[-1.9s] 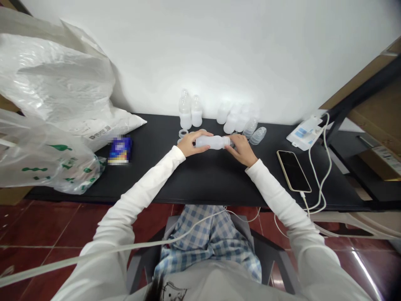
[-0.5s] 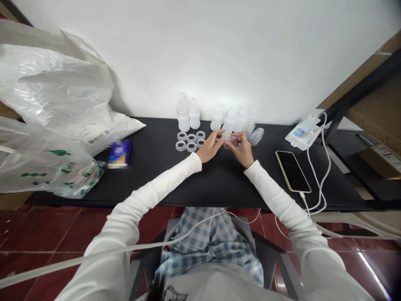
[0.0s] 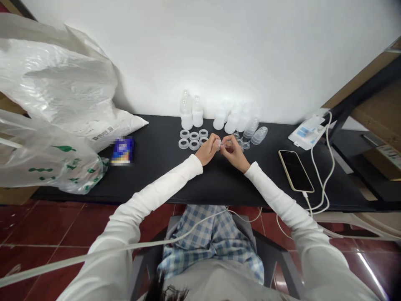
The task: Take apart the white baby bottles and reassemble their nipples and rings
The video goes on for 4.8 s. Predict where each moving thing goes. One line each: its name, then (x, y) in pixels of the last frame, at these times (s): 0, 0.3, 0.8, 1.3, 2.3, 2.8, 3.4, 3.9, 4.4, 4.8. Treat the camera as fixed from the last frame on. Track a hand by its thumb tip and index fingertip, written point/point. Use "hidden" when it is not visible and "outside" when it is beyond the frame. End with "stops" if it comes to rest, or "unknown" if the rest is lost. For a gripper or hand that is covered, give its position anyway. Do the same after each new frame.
white baby bottle body: (187, 117) (187, 117) (187, 117) (186, 112) (218, 146) (200, 129) (203, 129) (220, 144) (205, 137) (211, 140)
translucent screw ring: (218, 144) (214, 150) (173, 141) stops
clear silicone nipple: (222, 145) (219, 150) (230, 148) stops
translucent screw ring: (185, 105) (185, 105) (185, 105) (186, 101) (232, 147) (211, 123) (216, 125) (232, 144) (219, 133) (227, 140)
clear silicone nipple: hidden hidden hidden hidden hidden (217, 118) (223, 122) (224, 127) (226, 131) (238, 130)
clear bottle cap: (185, 100) (185, 100) (185, 100) (186, 95) (237, 147) (257, 134) (264, 129) stops
left hand: (222, 140)/(219, 143) (217, 137)/(213, 149) (177, 142)/(166, 139) (192, 122)/(180, 109) (220, 153)/(222, 139) (202, 126)/(198, 124) (208, 135)/(203, 124) (224, 153)/(224, 140) (206, 125)/(209, 133) (215, 145)/(214, 134)
right hand: (219, 147)/(223, 144) (220, 152)/(219, 151) (231, 151)/(229, 148) (230, 144)/(228, 141) (239, 134)/(238, 145) (248, 133)/(255, 126) (261, 125)/(265, 120) (234, 134)/(226, 139) (223, 143)/(219, 136) (227, 142)/(224, 134)

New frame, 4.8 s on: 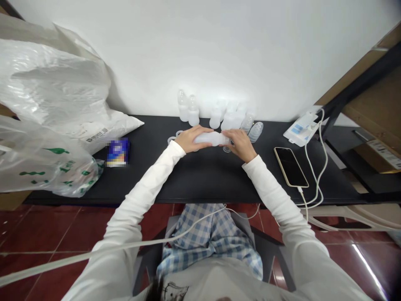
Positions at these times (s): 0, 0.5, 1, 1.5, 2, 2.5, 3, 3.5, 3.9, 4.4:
white baby bottle body: (207, 139) (204, 114) (209, 115) stops
white baby bottle body: (194, 116) (194, 116) (194, 116) (194, 116) (194, 116) (194, 116) (194, 116) (194, 116) (194, 112) (210, 134)
translucent screw ring: (223, 139) (243, 124) (241, 129) (220, 136) (211, 138) (186, 148) (180, 151) hidden hidden hidden
clear silicone nipple: (234, 128) (248, 126) (246, 131) (226, 136) (216, 139) (219, 138) (218, 143) stops
translucent screw ring: (193, 106) (193, 106) (193, 106) (193, 106) (193, 106) (193, 106) (193, 106) (193, 106) (196, 104) (225, 130)
left hand: (212, 143)/(210, 133) (209, 118)/(201, 109) (213, 120)/(205, 109) (221, 145)/(218, 131) (217, 137)/(210, 137) (190, 142)/(184, 145) (186, 153)/(179, 144) (200, 144)/(202, 133) (200, 142)/(195, 126) (217, 137)/(213, 130)
right hand: (223, 140)/(221, 133) (236, 128)/(247, 113) (235, 128)/(241, 124) (223, 135)/(224, 134) (215, 141)/(216, 138) (219, 141)/(216, 139) (217, 144)/(216, 139) (209, 112)/(204, 103) (191, 106)/(193, 96) unknown

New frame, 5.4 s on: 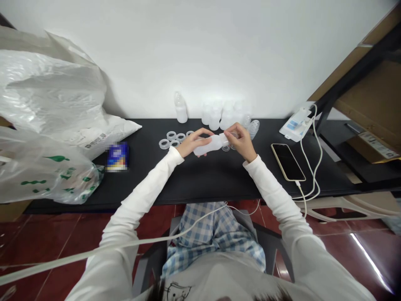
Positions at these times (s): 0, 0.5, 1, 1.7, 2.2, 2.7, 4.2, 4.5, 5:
white baby bottle body: (207, 146) (198, 153) (204, 139) (201, 159) (188, 149) (202, 134) (207, 142) (199, 134) (202, 136)
translucent screw ring: (223, 140) (217, 152) (217, 135) (220, 156) (202, 137) (205, 120) (222, 139) (213, 131) (226, 136)
clear silicone nipple: hidden hidden hidden hidden (208, 132) (206, 112) hidden (219, 129) (231, 137)
clear bottle cap: (229, 138) (223, 151) (224, 133) (226, 156) (261, 137) (267, 113) (259, 125) stops
left hand: (214, 139)/(214, 136) (205, 142)/(208, 156) (209, 146)/(207, 134) (210, 148)/(211, 164) (190, 136)/(205, 146) (206, 133)/(200, 126) (206, 126)/(206, 141) (197, 124)/(195, 131) (198, 125)/(198, 132)
right hand: (224, 132)/(227, 135) (222, 159)/(220, 158) (224, 150)/(225, 138) (220, 167)/(216, 152) (252, 135)/(258, 130) (257, 110)/(261, 111) (216, 138)/(217, 134) (220, 141)/(217, 129) (228, 137)/(225, 129)

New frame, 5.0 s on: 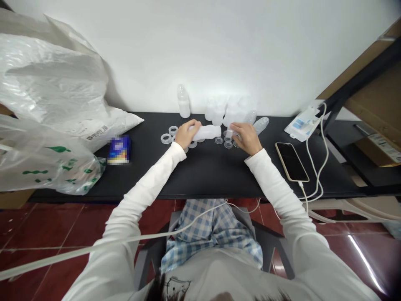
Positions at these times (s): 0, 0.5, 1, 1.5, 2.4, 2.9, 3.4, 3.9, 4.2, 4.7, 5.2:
white baby bottle body: (206, 132) (203, 118) (211, 114) stops
translucent screw ring: (229, 133) (239, 123) (240, 124) (235, 126) (216, 139) (215, 146) (170, 143) (166, 147) (165, 146) (165, 146) hidden
clear silicone nipple: (234, 134) (243, 125) (245, 126) (240, 128) (221, 141) (219, 147) (248, 145) stops
left hand: (201, 121)/(201, 127) (207, 123)/(199, 116) (212, 124)/(206, 114) (200, 134)/(200, 129) (218, 137)/(217, 134) (216, 135)/(213, 145) (172, 143)/(162, 143) (174, 143)/(169, 137) (200, 141)/(199, 132) (194, 140)/(195, 135) (190, 118)/(179, 106)
right hand: (231, 134)/(228, 126) (236, 127)/(240, 114) (236, 127)/(242, 119) (230, 130)/(237, 123) (218, 142)/(222, 138) (219, 147)/(219, 149) (247, 146)/(245, 143) (239, 143)/(239, 137) (218, 141)/(217, 135) (220, 135)/(218, 134) (216, 141)/(212, 140)

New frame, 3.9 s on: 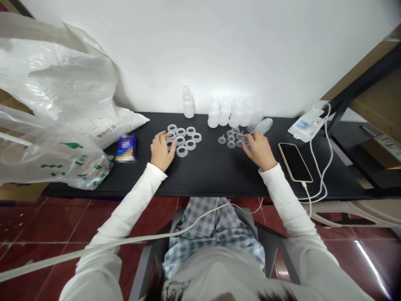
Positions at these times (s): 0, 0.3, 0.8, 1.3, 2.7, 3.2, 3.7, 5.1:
white baby bottle body: (189, 108) (189, 108) (189, 108) (188, 106) (217, 136) (208, 130) (198, 111) (207, 109)
translucent screw ring: (187, 97) (187, 97) (187, 97) (187, 96) (232, 133) (227, 135) (247, 123) (229, 130)
clear silicone nipple: hidden hidden hidden hidden hidden (232, 137) (251, 127) (234, 131)
clear bottle cap: (187, 90) (187, 90) (187, 90) (187, 90) (239, 132) (235, 136) (253, 127) (236, 130)
left hand: (178, 142)/(173, 136) (203, 140)/(202, 132) (197, 139)/(198, 135) (193, 118)/(184, 106) (217, 120)/(216, 139) (207, 120)/(205, 124) (200, 114)/(194, 111) (223, 127)/(222, 118)
right hand: (242, 142)/(242, 136) (221, 141)/(220, 135) (223, 135)/(221, 134) (219, 141)/(215, 139) (231, 136)/(229, 130) (231, 129)/(225, 138) (239, 128)/(247, 115) (229, 128)/(233, 129)

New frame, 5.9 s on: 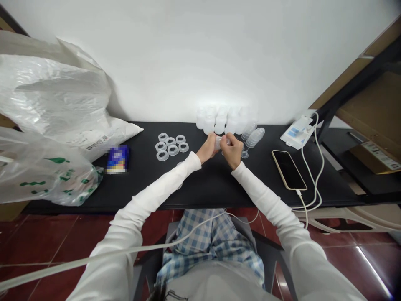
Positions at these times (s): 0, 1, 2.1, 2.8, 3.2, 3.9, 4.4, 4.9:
translucent screw ring: (219, 143) (225, 138) (206, 150) (208, 139) (208, 138) (202, 144) (206, 140) (204, 138)
clear silicone nipple: hidden hidden hidden hidden hidden (203, 144) (206, 140) (208, 137)
clear bottle cap: (225, 143) (229, 138) (212, 151) (213, 136) (214, 137) (228, 134) (258, 125) (259, 133)
left hand: (218, 128)/(218, 141) (223, 140)/(220, 144) (210, 142)/(206, 148) (211, 135)/(205, 139) (209, 133)/(204, 138) (203, 136)/(199, 143) (204, 137)/(202, 139) (202, 137)/(200, 139)
right hand: (222, 135)/(226, 144) (231, 130)/(231, 142) (218, 152)/(209, 158) (212, 137)/(214, 139) (215, 143)/(208, 138) (232, 142)/(225, 136) (244, 119)/(253, 115) (208, 140)/(210, 136)

